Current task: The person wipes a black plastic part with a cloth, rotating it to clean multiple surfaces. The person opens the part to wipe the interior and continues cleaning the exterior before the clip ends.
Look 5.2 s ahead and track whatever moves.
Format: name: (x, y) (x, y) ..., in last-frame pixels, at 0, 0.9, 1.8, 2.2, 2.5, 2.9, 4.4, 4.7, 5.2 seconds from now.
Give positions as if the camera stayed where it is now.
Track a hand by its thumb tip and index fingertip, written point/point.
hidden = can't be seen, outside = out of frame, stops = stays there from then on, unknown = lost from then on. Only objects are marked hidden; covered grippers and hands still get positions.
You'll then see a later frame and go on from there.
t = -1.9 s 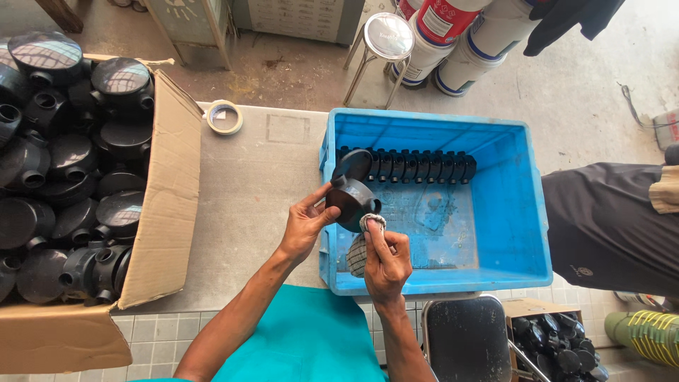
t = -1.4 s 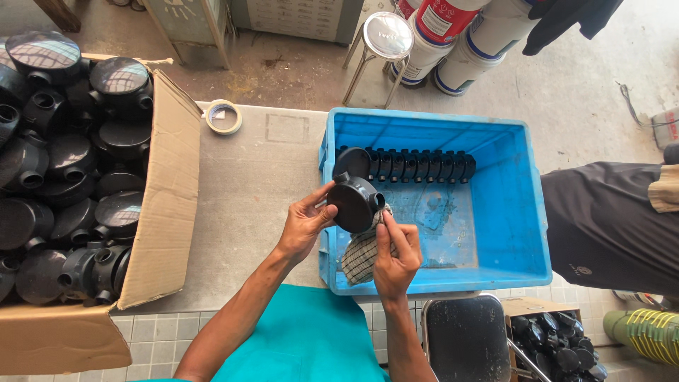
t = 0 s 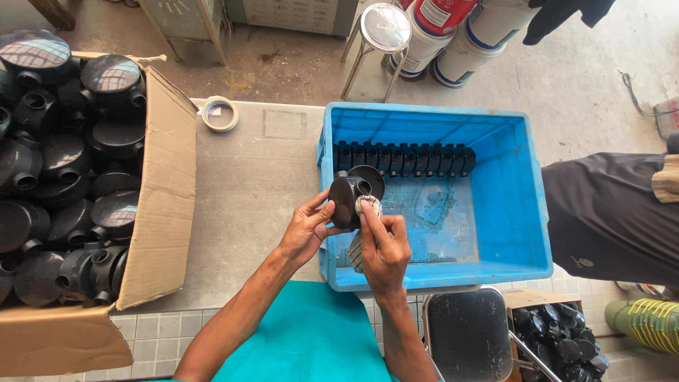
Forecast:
right hand: (366, 220)/(366, 207) (367, 217)/(364, 204) (363, 226)/(353, 214) (362, 219)/(355, 210) (359, 228)/(349, 221) (370, 209)/(368, 199) (369, 210)/(369, 197) (357, 224)/(357, 216) (356, 221)/(366, 209)

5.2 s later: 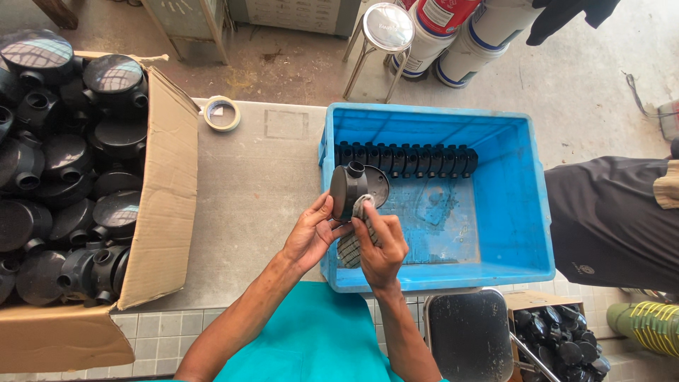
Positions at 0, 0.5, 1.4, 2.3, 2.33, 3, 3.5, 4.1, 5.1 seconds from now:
black round plastic part with hinged lid: (353, 190) (358, 202) (346, 213) (346, 199) (345, 200) (349, 208) (349, 208) (348, 206) (351, 202)
checked cloth: (352, 240) (360, 253) (361, 253) (355, 242) (355, 242) (359, 247) (359, 249) (357, 248) (356, 238)
left hand: (332, 202)/(343, 188) (343, 221)/(342, 209) (355, 252)/(350, 190) (354, 234)/(335, 182) (355, 236)/(337, 184) (360, 246)/(344, 190) (359, 247)/(344, 189) (359, 245)/(339, 184) (364, 239)/(342, 189)
right hand: (358, 222)/(367, 210) (362, 214)/(364, 217) (359, 226)/(362, 212) (354, 236)/(353, 221) (354, 235)/(353, 221) (367, 228)/(368, 216) (365, 227)/(364, 212) (363, 228)/(363, 214) (356, 231)/(354, 218)

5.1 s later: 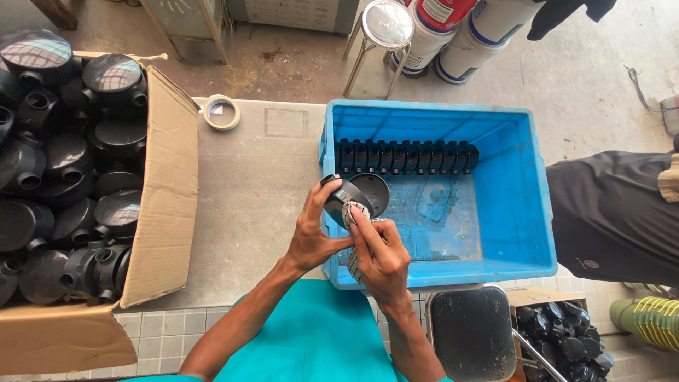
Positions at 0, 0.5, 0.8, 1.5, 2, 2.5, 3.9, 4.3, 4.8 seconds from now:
checked cloth: (355, 236) (368, 262) (372, 260) (358, 255) (353, 254) (361, 260) (367, 249) (369, 251) (362, 248)
left hand: (364, 236)/(341, 187) (359, 243)/(327, 192) (355, 240)/(324, 192) (352, 233)/(335, 194) (351, 227)/(324, 186) (348, 239)/(313, 166) (353, 248)/(320, 172) stops
right hand: (356, 229)/(353, 216) (388, 238)/(384, 230) (408, 238)/(400, 231) (361, 233)/(362, 217) (361, 235)/(361, 221) (373, 241)/(374, 227) (367, 234)/(364, 219) (370, 225)/(367, 215) (360, 232)/(359, 217)

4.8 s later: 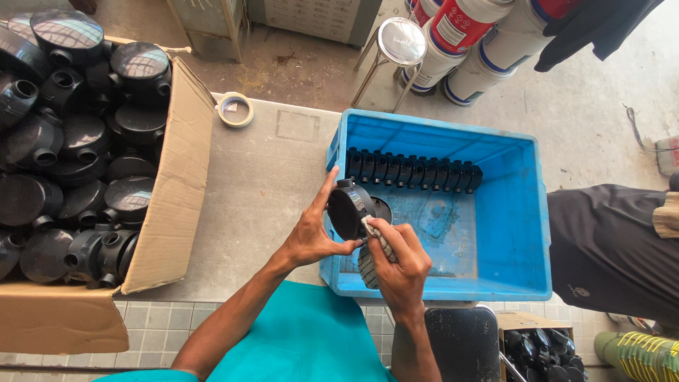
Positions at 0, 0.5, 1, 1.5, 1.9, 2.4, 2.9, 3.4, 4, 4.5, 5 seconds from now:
black round plastic part with hinged lid: (352, 210) (345, 206) (343, 205) (343, 214) (343, 223) (345, 225) (346, 224) (346, 222) (345, 213) (343, 210) (333, 203)
checked cloth: (372, 255) (366, 253) (359, 259) (357, 269) (359, 275) (367, 266) (374, 263) (379, 260) (375, 257) (369, 262) (380, 253)
left hand: (361, 252)/(335, 175) (354, 244)/(325, 170) (348, 241)/(335, 178) (329, 209)/(337, 191) (330, 218)/(341, 199) (333, 219)/(345, 200) (335, 218)/(343, 200) (332, 213)/(339, 196) (329, 206)/(336, 188) (328, 202)/(335, 184) (318, 196)/(324, 179)
right hand: (371, 238)/(372, 223) (364, 239)/(365, 224) (356, 247)/(359, 227) (352, 254)/(351, 237) (356, 249)/(356, 230) (364, 248)/(366, 226) (371, 241)/(370, 224) (380, 232)/(373, 220) (372, 236)/(363, 219) (363, 236)/(353, 226) (372, 237)/(372, 225)

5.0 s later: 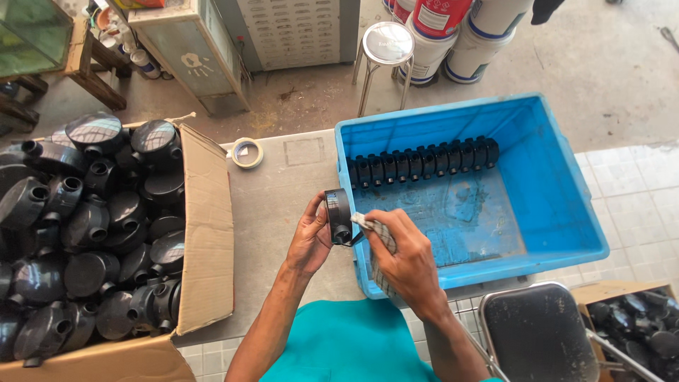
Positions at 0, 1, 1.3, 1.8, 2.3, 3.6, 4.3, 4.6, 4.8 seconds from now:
black round plastic part with hinged lid: (339, 216) (344, 208) (344, 202) (346, 198) (340, 188) (340, 171) (356, 182) (362, 181) (364, 180)
checked cloth: (380, 249) (383, 260) (422, 231) (410, 232) (382, 259) (348, 239) (362, 240) stops
left hand: (324, 213)/(326, 196) (326, 208)/(327, 193) (327, 200)/(328, 184) (330, 195)/(331, 179) (321, 188)/(319, 172) (315, 179)/(313, 162) (341, 188)/(341, 175) (347, 187)/(346, 175) (349, 188)/(347, 177)
right hand: (369, 237)/(365, 225) (373, 228)/(368, 216) (370, 217)/(353, 211) (375, 206)/(359, 206) (363, 227)/(363, 219) (351, 211)/(355, 204) (373, 199)/(378, 193) (371, 205)/(373, 201) (370, 206)/(372, 201)

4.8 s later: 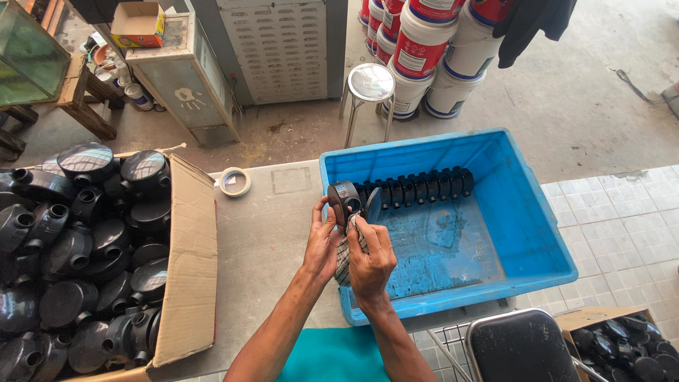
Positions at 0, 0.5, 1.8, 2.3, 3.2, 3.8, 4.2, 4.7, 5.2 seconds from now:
black round plastic part with hinged lid: (347, 205) (353, 206) (355, 212) (354, 213) (352, 216) (352, 212) (354, 212) (355, 216) (355, 222)
checked cloth: (346, 257) (349, 250) (358, 265) (353, 268) (359, 260) (360, 264) (361, 266) (361, 273) (367, 272)
left hand: (332, 212)/(331, 201) (336, 217)/(334, 206) (337, 218)/(336, 205) (338, 220)/(336, 207) (334, 222)/(330, 209) (333, 219)/(328, 206) (334, 220)/(329, 206) (334, 224)/(331, 209) (340, 225)/(341, 212)
right hand: (352, 229)/(354, 224) (350, 228)/(353, 221) (367, 233)/(372, 232) (364, 236)/(367, 236) (369, 230)/(374, 230) (369, 234)/(373, 233) (371, 236)/(377, 235) stops

